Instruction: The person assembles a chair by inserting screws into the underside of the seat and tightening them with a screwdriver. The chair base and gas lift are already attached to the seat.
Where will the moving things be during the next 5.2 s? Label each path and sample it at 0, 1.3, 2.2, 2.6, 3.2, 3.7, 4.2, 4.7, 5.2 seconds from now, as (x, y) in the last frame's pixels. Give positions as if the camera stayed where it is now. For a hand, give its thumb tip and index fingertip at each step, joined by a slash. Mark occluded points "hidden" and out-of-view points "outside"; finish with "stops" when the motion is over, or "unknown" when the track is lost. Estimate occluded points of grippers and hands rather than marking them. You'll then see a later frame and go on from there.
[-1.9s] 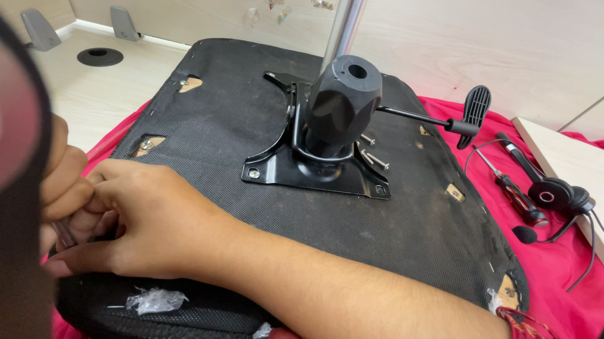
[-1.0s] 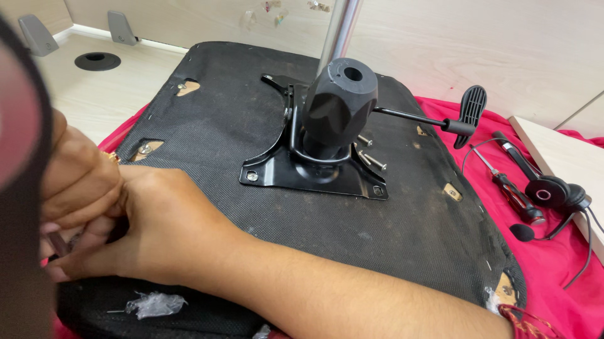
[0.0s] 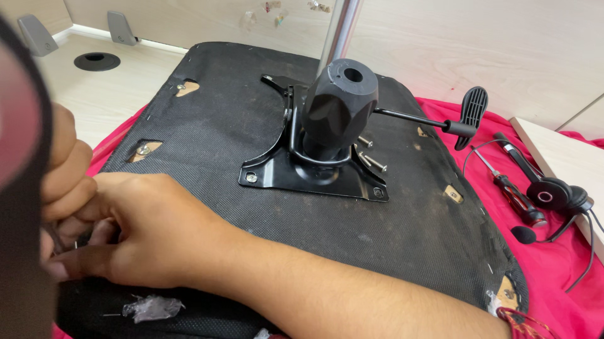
large black-handled screwdriver: (51, 232) (42, 226) (39, 236) (40, 179) (52, 236) (50, 231) (49, 229) stops
left hand: (28, 167)/(27, 168) (9, 147)/(21, 139) (17, 155)/(6, 182) (7, 114)/(41, 120) (16, 149)/(17, 166) (13, 139)/(46, 131) (32, 140)/(14, 177) (6, 148)/outside (9, 148)/(53, 159)
right hand: (50, 276)/(78, 241) (50, 274)/(80, 253) (40, 281)/(85, 256) (44, 275)/(102, 258) (46, 275)/(85, 251) (44, 276)/(96, 261) (54, 270)/(81, 244) (50, 273)/(94, 248) (49, 272)/(98, 255)

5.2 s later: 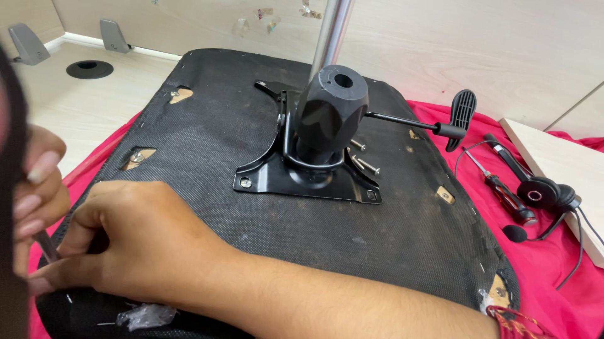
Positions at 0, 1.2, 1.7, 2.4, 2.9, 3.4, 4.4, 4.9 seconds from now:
large black-handled screwdriver: (40, 235) (43, 241) (25, 157) (49, 240) (27, 216) hidden hidden (46, 241)
left hand: outside/(45, 168) (30, 160)/(51, 153) (17, 164)/(44, 165) outside/(1, 162) (24, 158)/(29, 179) (11, 196)/(12, 182) (12, 144)/(4, 200) (12, 150)/(24, 165)
right hand: (40, 284)/(91, 266) (42, 286)/(86, 263) (58, 278)/(80, 240) (39, 293)/(97, 258) (39, 291)/(91, 264) (49, 282)/(80, 268) (56, 284)/(68, 256) (55, 280)/(86, 255)

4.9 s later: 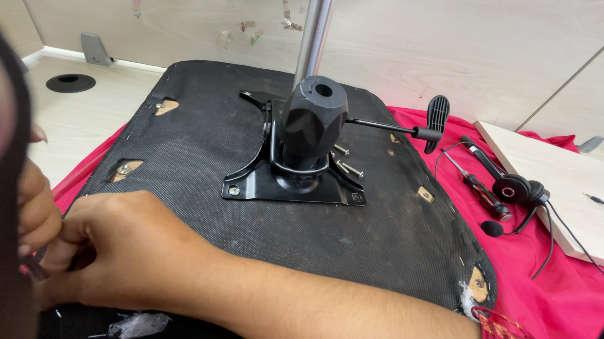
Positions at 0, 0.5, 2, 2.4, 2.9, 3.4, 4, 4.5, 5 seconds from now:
large black-handled screwdriver: (30, 264) hidden (28, 258) (7, 159) (24, 219) (36, 266) hidden hidden (23, 256)
left hand: outside/(7, 186) outside/(16, 185) outside (32, 147)/(57, 165) outside outside/(2, 190) outside/(24, 192) (5, 174)/(0, 191) outside/(2, 184)
right hand: (44, 303)/(75, 276) (39, 309)/(75, 273) (40, 303)/(64, 277) (27, 303)/(62, 269) (28, 295)/(62, 280) (11, 308)/(57, 272) (41, 291)/(75, 275) (29, 308)/(69, 267) (31, 306)/(72, 284)

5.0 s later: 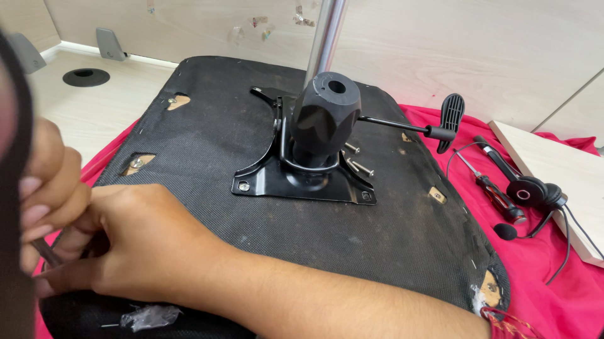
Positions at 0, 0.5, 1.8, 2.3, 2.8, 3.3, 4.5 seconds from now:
large black-handled screwdriver: (40, 245) (46, 252) (36, 240) (50, 248) hidden hidden (37, 259)
left hand: (7, 170)/(21, 174) outside/(5, 190) outside/(20, 176) (4, 151)/(5, 180) (21, 149)/(27, 178) outside (7, 156)/(7, 186)
right hand: (46, 294)/(86, 274) (49, 294)/(88, 272) (45, 289)/(86, 269) (49, 291)/(84, 263) (55, 292)/(89, 252) (39, 302)/(87, 265) (67, 293)/(80, 275)

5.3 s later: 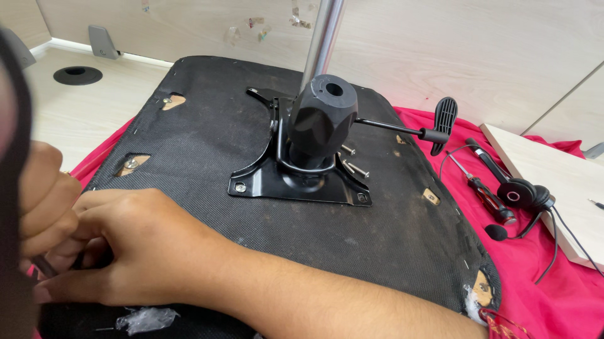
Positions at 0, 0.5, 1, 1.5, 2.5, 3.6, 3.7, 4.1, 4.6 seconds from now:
large black-handled screwdriver: (40, 264) (44, 264) (38, 237) (40, 251) hidden hidden hidden hidden (120, 47)
left hand: (3, 141)/outside (1, 151)/(2, 202) outside/(31, 162) (7, 168)/(1, 191) (4, 169)/(9, 196) (18, 136)/(3, 192) (13, 141)/(6, 188) (15, 166)/(14, 191) (112, 84)/(169, 95)
right hand: (52, 298)/(67, 271) (51, 296)/(64, 273) (58, 284)/(79, 264) (45, 290)/(69, 264) (57, 285)/(73, 265) (55, 291)/(86, 267) (55, 293)/(90, 267) (35, 299)/(62, 257) (162, 211)/(178, 202)

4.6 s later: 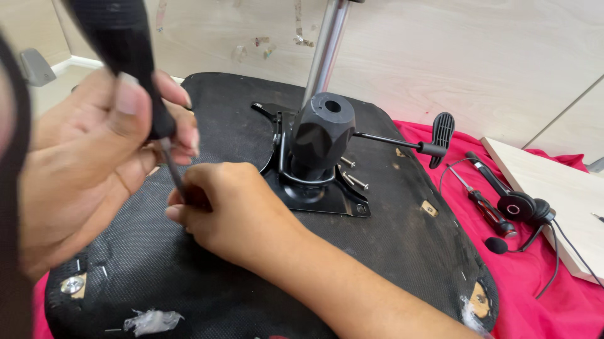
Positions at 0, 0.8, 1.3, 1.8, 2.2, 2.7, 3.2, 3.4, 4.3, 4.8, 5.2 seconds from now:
large black-handled screwdriver: (134, 66) (217, 97) (201, 101) (206, 106) (230, 111) (221, 116) (253, 119) (247, 118) (231, 120) stops
silver screw: (357, 182) (356, 190) (356, 193) (371, 190) (382, 205) (380, 206) (378, 206) (378, 207) hidden hidden hidden
left hand: (125, 98)/(175, 108) (237, 117)/(245, 122) (219, 105)/(218, 112) (224, 104)/(221, 110) (246, 111)/(237, 119) (228, 106)/(223, 118) (268, 128)/(264, 130) (268, 146)/(266, 137) (259, 168)/(254, 133) stops
right hand: (165, 215)/(181, 207) (309, 216)/(309, 206) (351, 195)/(348, 183) (365, 179)/(366, 179) (370, 199)/(364, 190) (353, 209)/(363, 202) (341, 207)/(362, 201) (348, 210)/(361, 198) (346, 212)/(366, 208) (355, 206)/(360, 201) (353, 212)/(359, 200)

